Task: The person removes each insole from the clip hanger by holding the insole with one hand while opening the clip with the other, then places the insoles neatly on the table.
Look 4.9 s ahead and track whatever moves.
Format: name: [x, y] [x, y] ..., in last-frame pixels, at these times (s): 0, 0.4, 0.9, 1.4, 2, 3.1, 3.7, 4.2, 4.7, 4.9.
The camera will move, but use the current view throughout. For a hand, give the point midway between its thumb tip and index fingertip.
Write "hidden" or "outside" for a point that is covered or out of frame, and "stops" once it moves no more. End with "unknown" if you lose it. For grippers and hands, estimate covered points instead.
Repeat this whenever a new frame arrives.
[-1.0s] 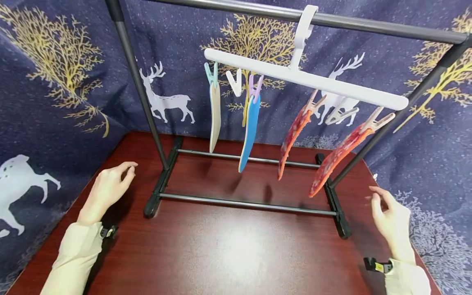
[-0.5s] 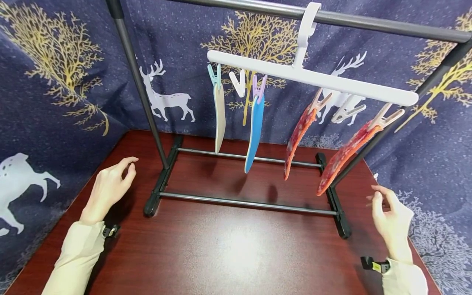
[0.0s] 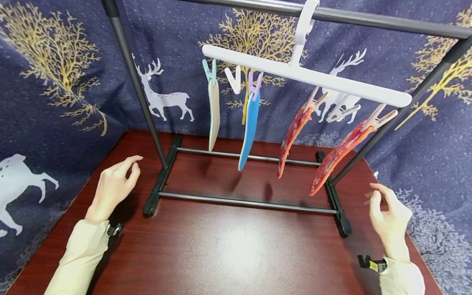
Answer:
left hand: [135, 161] [140, 161] [150, 162] [160, 162] [173, 166] [184, 162] [185, 156] [191, 155] stops
right hand: [377, 188] [374, 188] [364, 187] [356, 187] [340, 187] [287, 185] [266, 183] [254, 182] [238, 182] [231, 176]

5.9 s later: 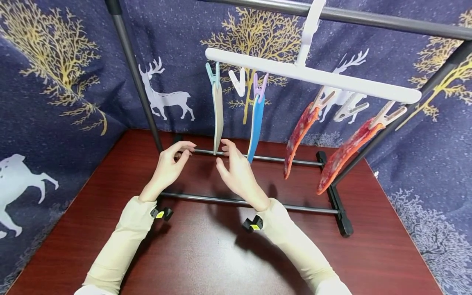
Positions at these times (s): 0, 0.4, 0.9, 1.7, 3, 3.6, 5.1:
blue and beige insole: [218, 117] [218, 117] [218, 117] [219, 115] [219, 142] [217, 150] [220, 163]
left hand: [191, 148] [193, 149] [190, 147] [189, 142] [197, 105] [207, 97] [211, 102]
right hand: [219, 150] [218, 141] [214, 130] [219, 134] [225, 159] [223, 165] [232, 171]

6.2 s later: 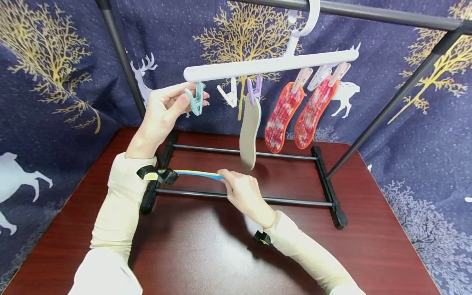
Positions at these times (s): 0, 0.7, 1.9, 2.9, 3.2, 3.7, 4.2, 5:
blue and beige insole: [199, 174] [194, 190] [197, 207] [195, 217] [195, 218] [195, 217] [197, 217] [199, 218]
right hand: [219, 178] [213, 190] [215, 208] [212, 228] [212, 230] [210, 231] [208, 232] [220, 177]

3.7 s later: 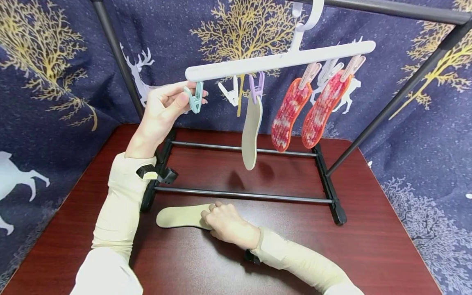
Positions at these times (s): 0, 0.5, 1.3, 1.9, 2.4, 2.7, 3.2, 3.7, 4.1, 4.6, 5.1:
left hand: [193, 89] [192, 89] [193, 89] [193, 90] [194, 90] [194, 90] [191, 92] [197, 91] [223, 95] [245, 88] [254, 76]
right hand: [209, 229] [207, 230] [219, 175] [240, 159] [255, 144] [254, 140] [255, 141] [255, 142] [253, 143] [248, 144] [247, 145]

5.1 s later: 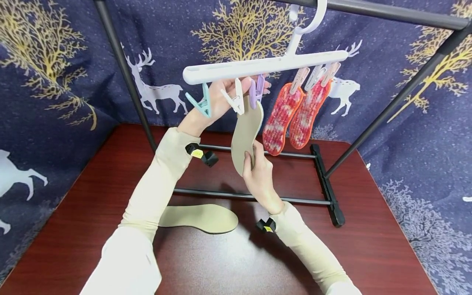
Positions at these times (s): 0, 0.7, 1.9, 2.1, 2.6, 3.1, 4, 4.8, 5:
blue and beige insole: [246, 135] [247, 136] [249, 154] [251, 160] [262, 173] [270, 197] [283, 213] [279, 226] [281, 226]
right hand: [247, 147] [250, 148] [258, 158] [262, 162] [270, 175] [278, 197] [289, 217] [276, 214] [277, 173]

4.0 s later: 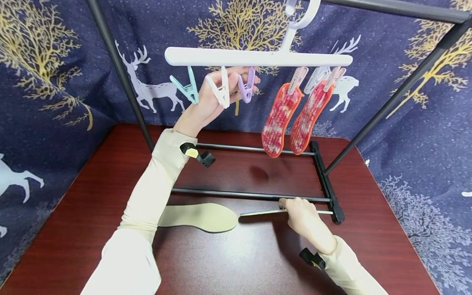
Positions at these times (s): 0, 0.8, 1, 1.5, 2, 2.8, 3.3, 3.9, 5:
blue and beige insole: [282, 211] [279, 224] stops
red patterned insole: [280, 120] [280, 120] [280, 120] [275, 120] [273, 127] [278, 130] [278, 131] [282, 136] [291, 144]
left hand: [246, 71] [246, 71] [246, 69] [246, 68] [253, 75] [293, 79] stops
right hand: [289, 215] [275, 213] [276, 171] [278, 125] [277, 130] [274, 134] [275, 134] [280, 141] [293, 145]

